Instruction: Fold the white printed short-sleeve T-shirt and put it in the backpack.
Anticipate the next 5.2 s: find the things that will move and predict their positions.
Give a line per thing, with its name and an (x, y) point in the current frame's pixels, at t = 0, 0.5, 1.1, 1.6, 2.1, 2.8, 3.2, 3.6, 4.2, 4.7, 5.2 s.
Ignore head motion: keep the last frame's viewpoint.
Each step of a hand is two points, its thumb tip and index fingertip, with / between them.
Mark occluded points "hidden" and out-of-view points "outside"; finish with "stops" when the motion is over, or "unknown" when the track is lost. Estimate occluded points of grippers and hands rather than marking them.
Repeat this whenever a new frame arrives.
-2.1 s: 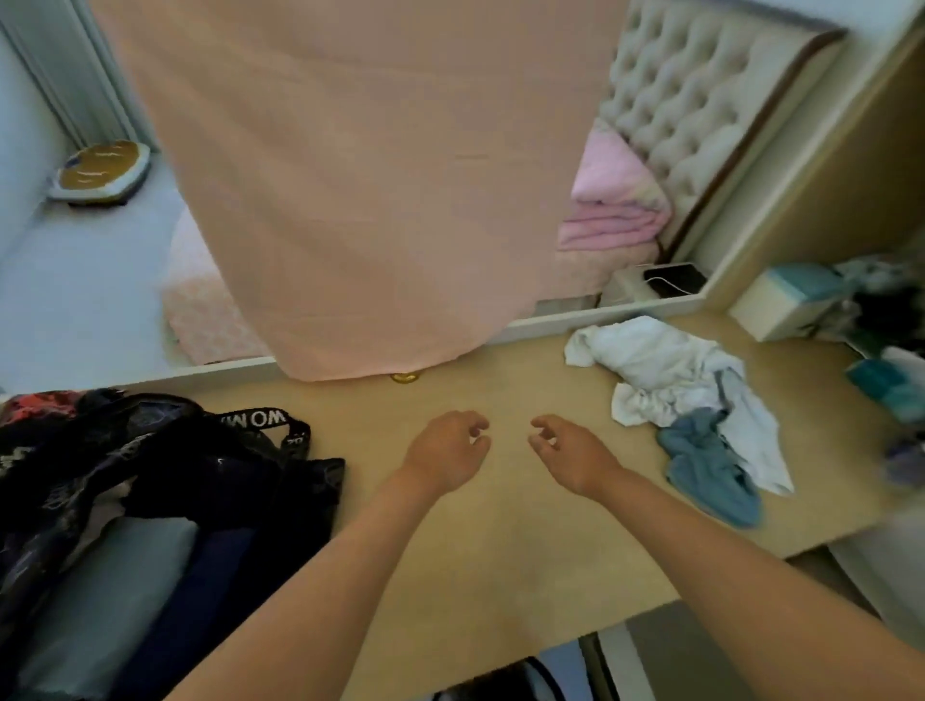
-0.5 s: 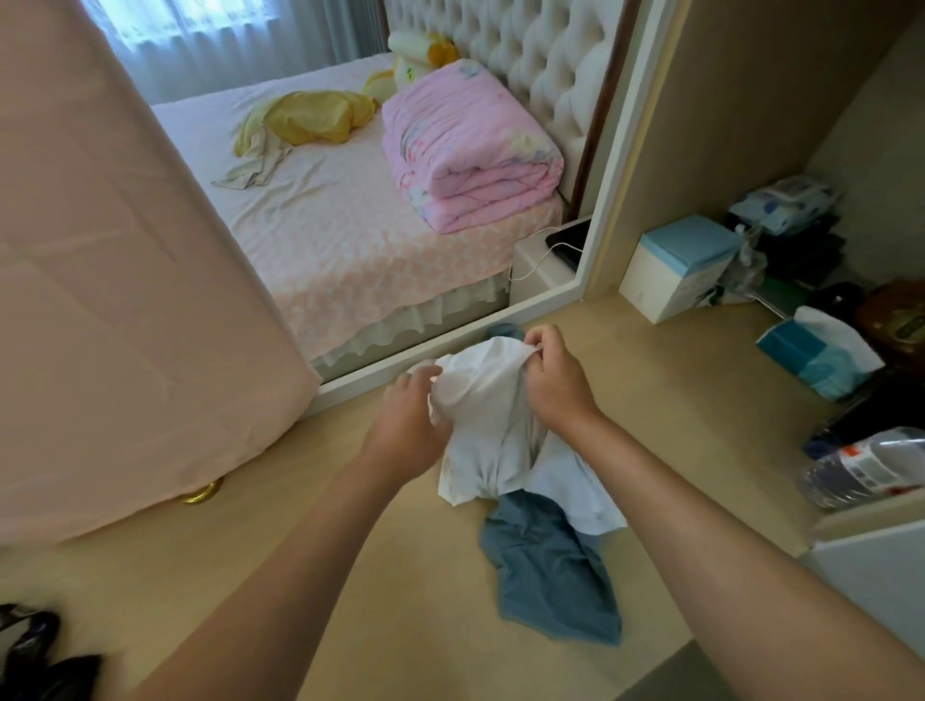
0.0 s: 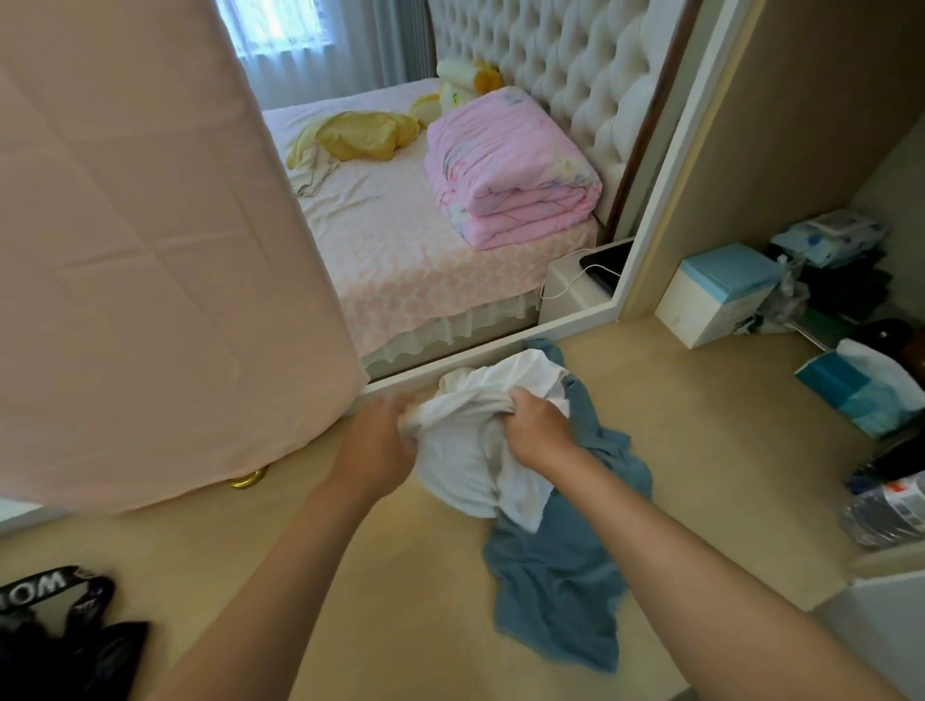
white printed T-shirt: (477, 441) (407, 494) (398, 474) (353, 502) (271, 553) (268, 661) outside outside outside outside hidden
teal garment: (564, 535) (564, 535) (555, 474) (554, 473) (569, 462) stops
left hand: (410, 433)/(422, 401) (354, 527)/(326, 497) (411, 516)/(421, 508) (409, 529)/(433, 506) (365, 544)/(367, 508) (237, 655)/(243, 639) (221, 661)/(240, 635) (232, 635)/(222, 653) (26, 594)/(7, 637) outside unknown
right hand: (508, 410)/(505, 415) (467, 473)/(459, 437) (543, 455)/(542, 442) (496, 484)/(457, 444) (472, 489)/(438, 455) (310, 579)/(335, 571) (273, 584)/(283, 553) (246, 561)/(249, 570) (185, 490)/(170, 491) outside unknown

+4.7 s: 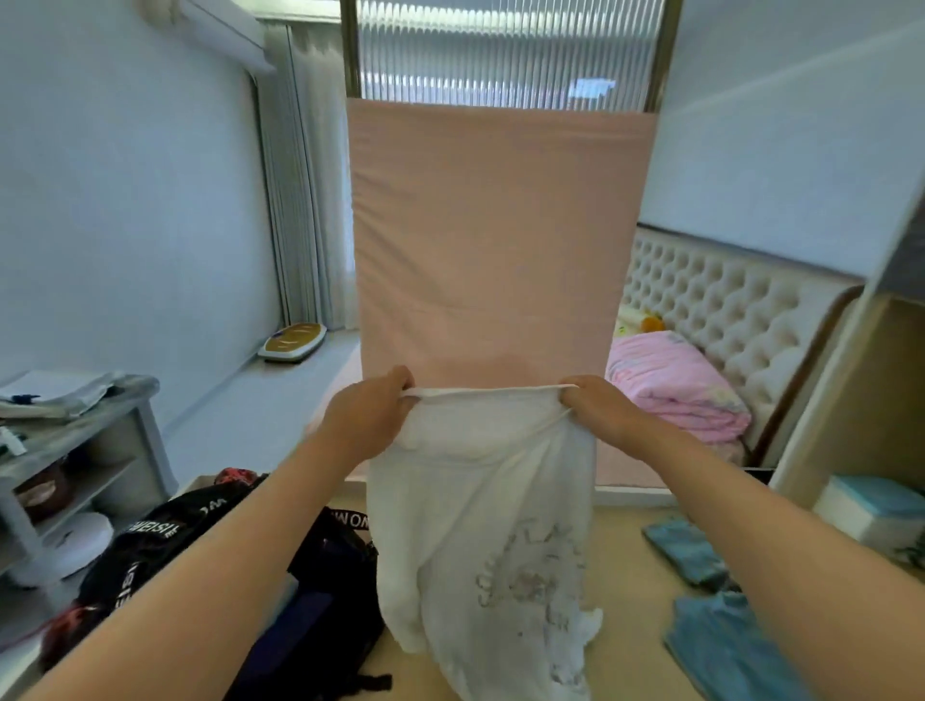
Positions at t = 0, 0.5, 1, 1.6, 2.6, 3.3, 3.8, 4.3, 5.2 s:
white printed T-shirt: (499, 549) (493, 567) (454, 575) (484, 546) (511, 588) (519, 627) (520, 625) (502, 623) (504, 636)
left hand: (409, 388)/(399, 394) (361, 415)/(382, 402) (336, 386)/(336, 349) (270, 263)/(298, 267) (420, 466)/(423, 466) (525, 572)/(519, 544) (511, 551)/(514, 537) (429, 563)/(404, 539) outside
right hand: (568, 395)/(570, 406) (558, 339)/(556, 366) (567, 378)/(587, 383) (609, 325)/(623, 349) (574, 464)/(588, 490) (572, 569)/(575, 546) (536, 571)/(535, 548) (534, 564)/(532, 538) outside

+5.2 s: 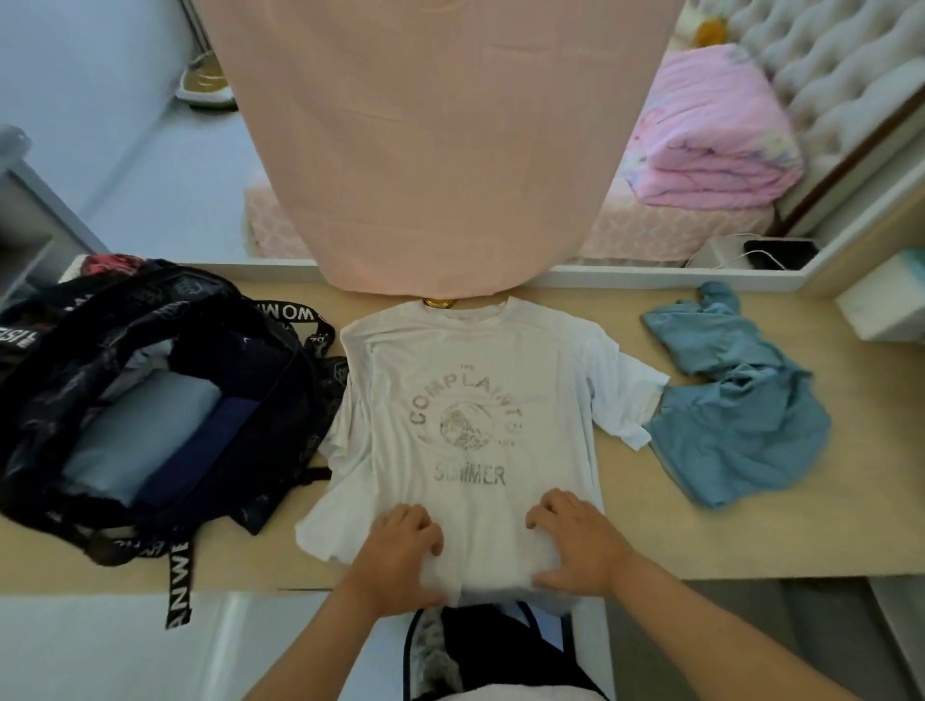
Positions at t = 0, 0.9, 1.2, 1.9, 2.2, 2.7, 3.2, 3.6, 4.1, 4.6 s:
white printed T-shirt: (465, 441) (486, 400) (487, 387) (482, 382) (480, 379) (489, 380) (486, 386) (488, 394) (506, 419) (514, 429)
left hand: (445, 599)/(433, 558) (410, 380)/(417, 344) (451, 466)/(454, 417) (395, 382)/(410, 374) (387, 307)/(369, 277) (476, 423)/(482, 380) (495, 481)/(508, 451) (481, 495)/(495, 464) (444, 492)/(446, 476) (381, 503)/(361, 485)
right hand: (533, 575)/(530, 523) (564, 389)/(563, 370) (541, 461)/(519, 428) (540, 375)/(551, 395) (566, 312)/(564, 310) (602, 380)/(617, 360) (588, 418)/(596, 436) (619, 460)/(617, 425) (581, 461)/(580, 455) (507, 483)/(503, 484)

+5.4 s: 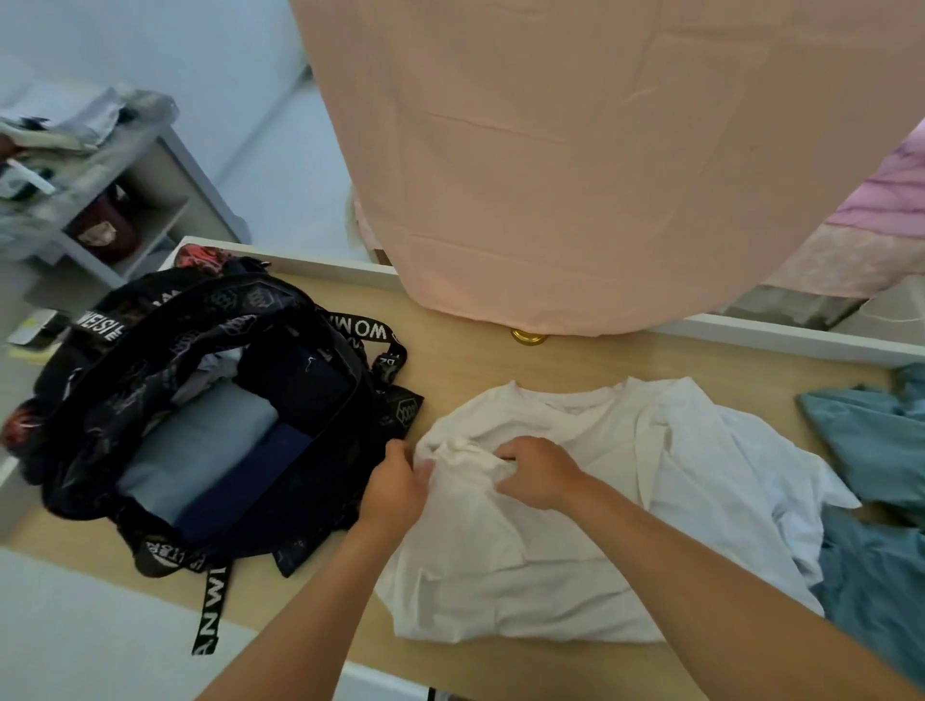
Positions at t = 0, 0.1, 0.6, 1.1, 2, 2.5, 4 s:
white printed T-shirt: (600, 513) (603, 513) (600, 498) (580, 503) (579, 499) (577, 497) (573, 494)
left hand: (425, 459)/(416, 461) (430, 464)/(422, 481) (441, 426)/(468, 401) (484, 449)/(478, 453) (465, 437)/(461, 437) (475, 445)/(467, 432) (414, 551)/(401, 553)
right hand: (496, 485)/(486, 461) (508, 484)/(495, 482) (534, 471)/(508, 441) (605, 420)/(586, 408) (655, 428)/(634, 419) (653, 424)/(643, 416) (537, 606)/(539, 572)

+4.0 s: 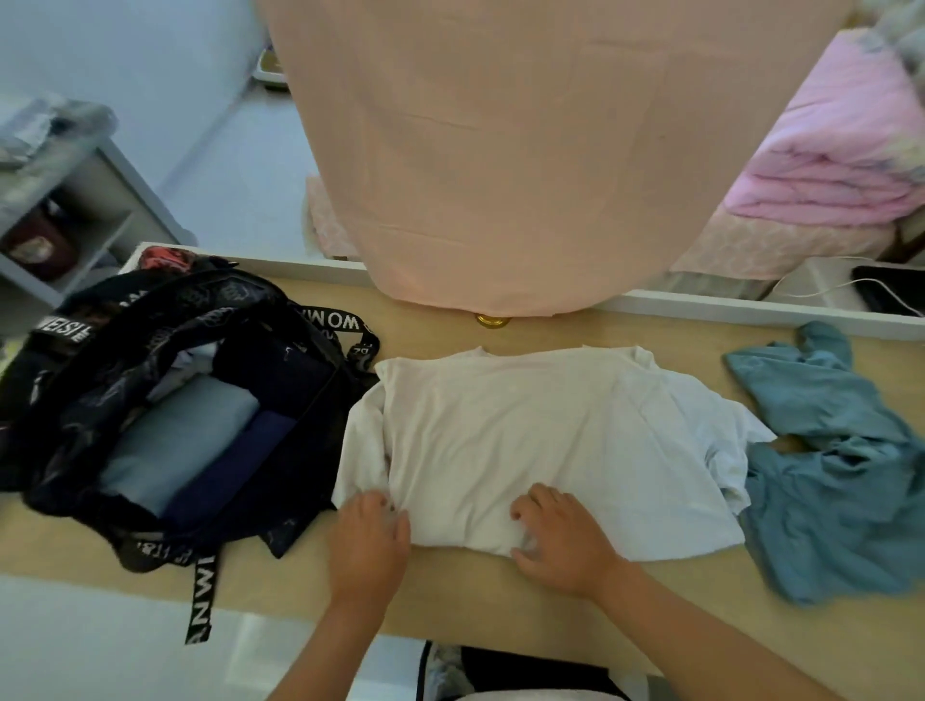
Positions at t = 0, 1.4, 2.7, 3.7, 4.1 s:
white printed T-shirt: (542, 451) (545, 430) (538, 461) (534, 453) (532, 438)
left hand: (401, 519)/(389, 521) (398, 446)/(397, 454) (518, 522)/(512, 500) (697, 467)/(703, 453) (739, 453)/(753, 430)
right hand: (518, 553)/(518, 525) (565, 458)/(565, 463) (666, 550)/(656, 508) (730, 497)/(724, 488) (743, 488)/(791, 470)

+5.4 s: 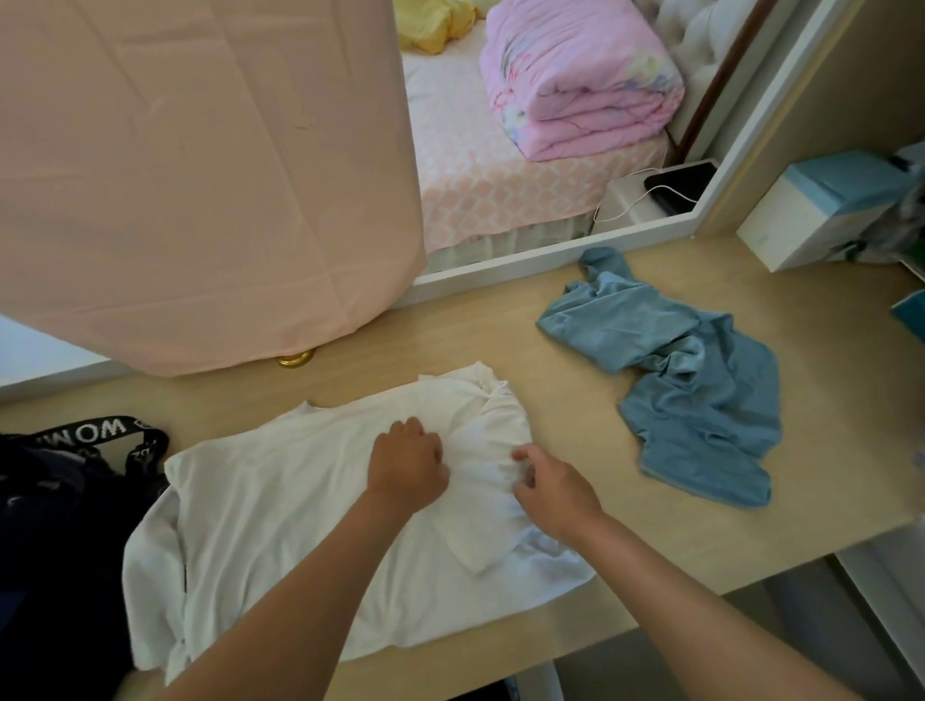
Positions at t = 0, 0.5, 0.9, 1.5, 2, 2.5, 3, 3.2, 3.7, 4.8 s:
white printed T-shirt: (347, 506) (356, 502) (320, 542) (322, 547) (322, 524) (313, 514) (428, 486) (431, 476) (410, 497) (394, 520)
left hand: (436, 457)/(433, 458) (482, 402)/(495, 405) (327, 461)/(352, 436) (341, 478)/(330, 461) (329, 437)/(320, 406) (346, 590)/(323, 540) (322, 568)/(317, 522) (290, 594)/(257, 579) (214, 677)/(216, 654) (196, 616)/(205, 622)
right hand: (519, 480)/(515, 456) (519, 481)/(534, 480) (381, 553)/(394, 537) (396, 537)/(376, 487) (397, 521)/(383, 467) (400, 523)/(394, 465) (387, 542)/(386, 486) (388, 522)/(386, 470) (377, 627)/(330, 571) (308, 630)/(307, 639)

